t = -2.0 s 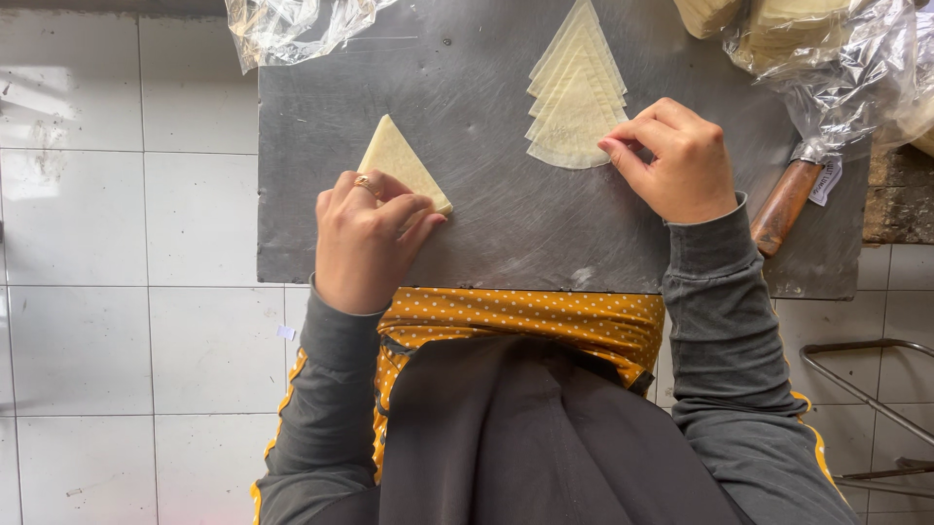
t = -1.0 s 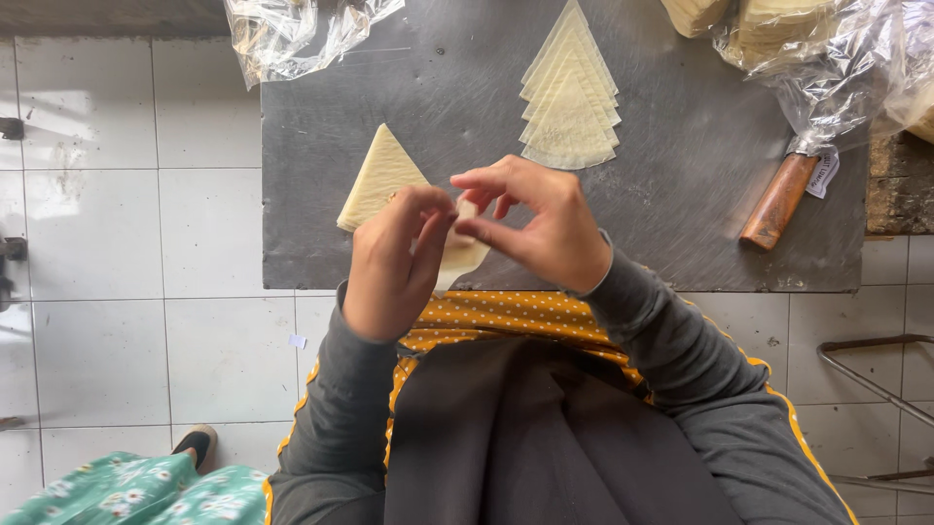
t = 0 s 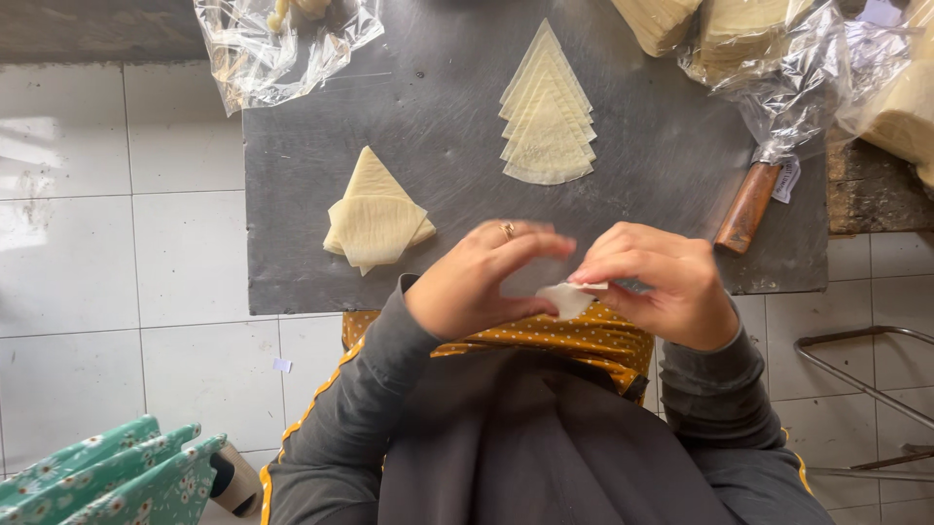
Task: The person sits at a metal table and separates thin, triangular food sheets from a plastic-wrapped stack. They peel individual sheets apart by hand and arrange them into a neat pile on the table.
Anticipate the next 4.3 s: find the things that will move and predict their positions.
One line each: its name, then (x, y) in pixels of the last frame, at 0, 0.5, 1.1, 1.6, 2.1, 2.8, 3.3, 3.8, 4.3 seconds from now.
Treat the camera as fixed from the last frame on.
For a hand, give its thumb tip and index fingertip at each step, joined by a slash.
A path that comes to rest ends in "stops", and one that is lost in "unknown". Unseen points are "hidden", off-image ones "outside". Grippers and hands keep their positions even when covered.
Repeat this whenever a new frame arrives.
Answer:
thin triangular pastry sheet: (569, 298) (577, 131) (546, 172) (544, 162) (548, 166) (551, 153) (549, 162) stops
left hand: (545, 302)/(552, 249) (523, 174)/(529, 170) (507, 215)/(507, 221) (506, 202)/(508, 203) (510, 190)/(516, 183) (512, 189)/(521, 178) (512, 196)/(518, 195) (513, 203)/(517, 201) (511, 204)/(515, 201)
right hand: (585, 285)/(588, 266) (613, 157)/(622, 147) (586, 203)/(582, 193) (585, 181)/(581, 174) (586, 181)/(582, 172) (592, 172)/(588, 164) (588, 180)/(585, 173) (587, 182)/(584, 175) (590, 195)/(584, 187)

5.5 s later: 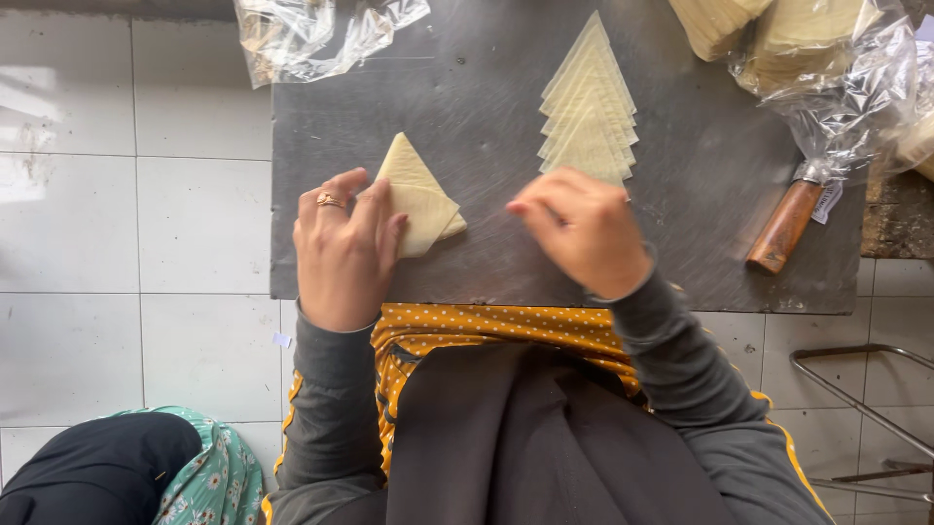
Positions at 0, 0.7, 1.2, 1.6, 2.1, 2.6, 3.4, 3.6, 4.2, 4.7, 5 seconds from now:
thin triangular pastry sheet: (410, 214) (478, 235) (611, 163) (591, 204) (590, 201) (589, 201) (588, 201) (587, 202) (588, 213) (600, 209) (602, 208)
left hand: (396, 216)/(381, 181) (465, 232)/(458, 223) (585, 180)/(586, 179) (546, 233)/(559, 226) (547, 239)/(560, 235) (548, 238)/(558, 237) (551, 237)/(554, 242) (551, 237)/(556, 239) (553, 225)/(567, 216) (562, 231)/(570, 216) (574, 221)/(580, 211)
right hand: (522, 206)/(527, 200) (498, 242)/(502, 214) (650, 176)/(652, 164) (612, 245)/(609, 238) (614, 238)/(608, 230) (613, 234)/(608, 224) (608, 234)/(601, 225) (607, 236)/(601, 227) (616, 223)/(614, 213) (612, 226)/(615, 211) (611, 220)/(617, 204)

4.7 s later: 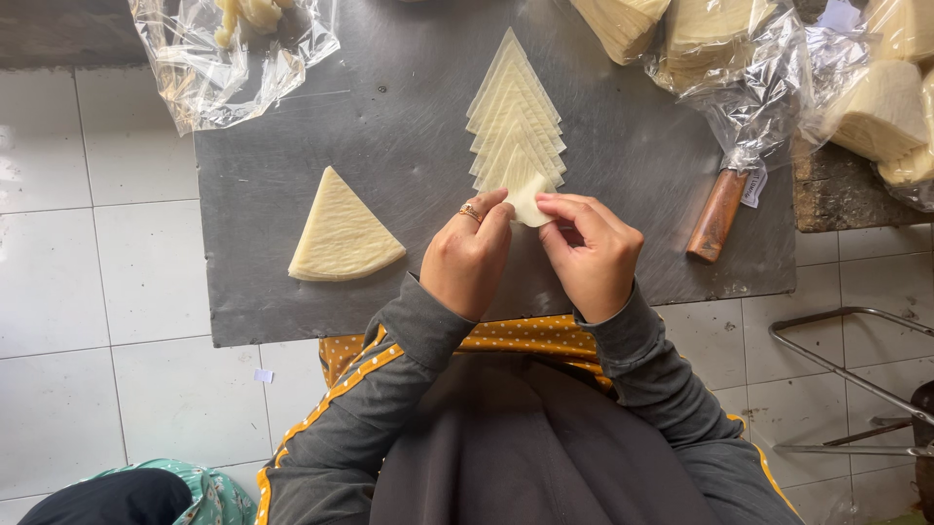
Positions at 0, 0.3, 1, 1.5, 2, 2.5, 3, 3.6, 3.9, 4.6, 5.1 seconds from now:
thin triangular pastry sheet: (528, 198) (528, 197) (518, 197) (516, 198) (520, 174) stops
left hand: (500, 225)/(505, 209) (508, 214)/(511, 203) (490, 231)/(497, 218) (478, 239)/(487, 228) (507, 269)/(515, 220) (522, 258)/(508, 226) (533, 218)/(523, 183) (528, 214)/(525, 196) (526, 214)/(525, 200) (537, 224)/(526, 201) (546, 243)/(525, 191)
right hand: (545, 214)/(544, 199) (542, 208)/(544, 192) (542, 227)/(538, 216) (542, 237)/(536, 225) (564, 241)/(574, 230) (728, 59)/(715, 70) outside (307, 5)/outside (346, 18)/(306, 11) outside (581, 72)/(524, 68)

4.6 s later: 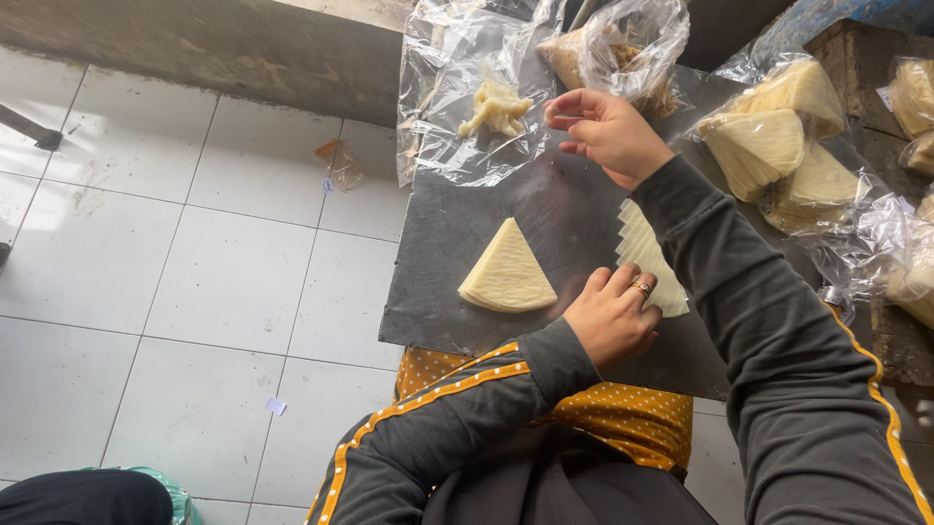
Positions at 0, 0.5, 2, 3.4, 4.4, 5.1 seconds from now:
left hand: (650, 337)/(645, 316) (660, 357)/(651, 308) (679, 363)/(653, 286) stops
right hand: (573, 131)/(553, 116) (724, 233)/(682, 219) (691, 251)/(645, 235) (702, 229)/(645, 219) (718, 208)/(679, 178) (701, 238)/(645, 223)

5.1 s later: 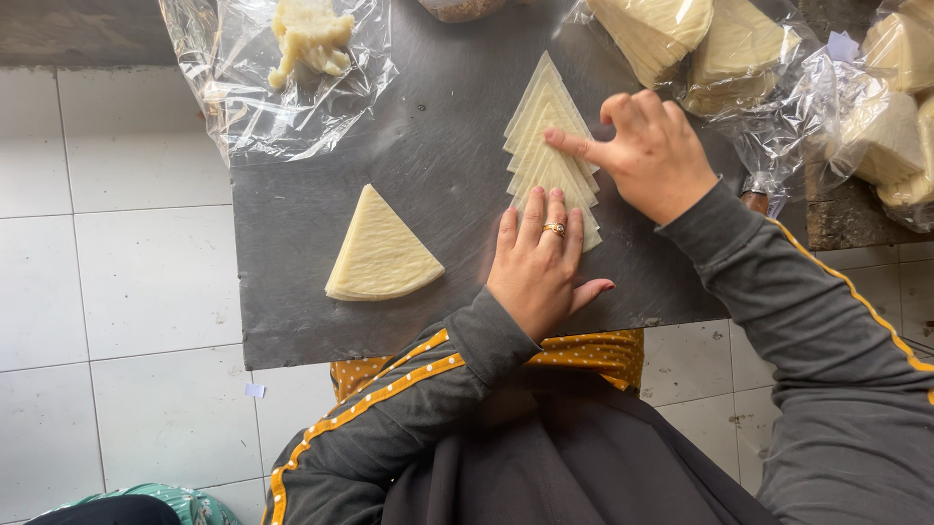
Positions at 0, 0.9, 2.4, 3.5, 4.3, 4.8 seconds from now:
clear plastic wrap with lump of paste: (292, 58) (292, 58) (276, 61) (283, 80) stops
left hand: (608, 284)/(571, 207) (604, 278)/(570, 203) (604, 253)/(603, 222) (604, 250)/(597, 215) (605, 257)/(599, 222) (606, 257)/(598, 214)
right hand: (615, 136)/(547, 133) (551, 42)/(504, 21) (322, 109)/(292, 97) (363, 127)/(327, 108) (363, 140)/(311, 110) (380, 116)/(342, 98)

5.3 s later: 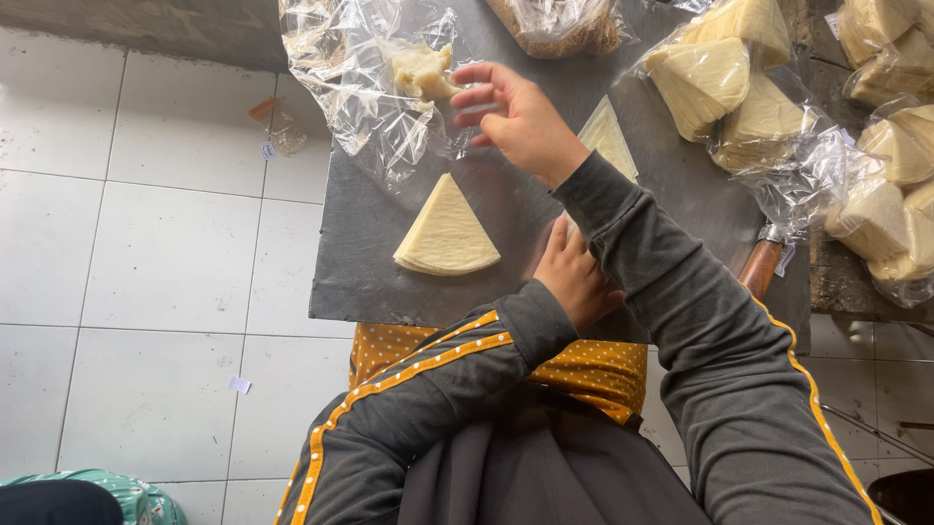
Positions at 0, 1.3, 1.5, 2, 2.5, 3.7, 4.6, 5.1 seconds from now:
clear plastic wrap with lump of paste: (391, 85) (382, 88) (380, 90) (372, 85) (391, 89) stops
left hand: (624, 297)/(625, 236) (390, 178)/(368, 131) (393, 192)/(363, 108) (368, 164)/(367, 116) (421, 164)/(430, 133) (628, 328)/(602, 252) stops
right hand: (490, 120)/(457, 77) (436, 149)/(386, 132) (424, 150)/(378, 134) (448, 132)/(422, 119) (650, 158)/(619, 140) (628, 167)/(587, 142) (631, 166)/(592, 137) (648, 172)/(604, 138)

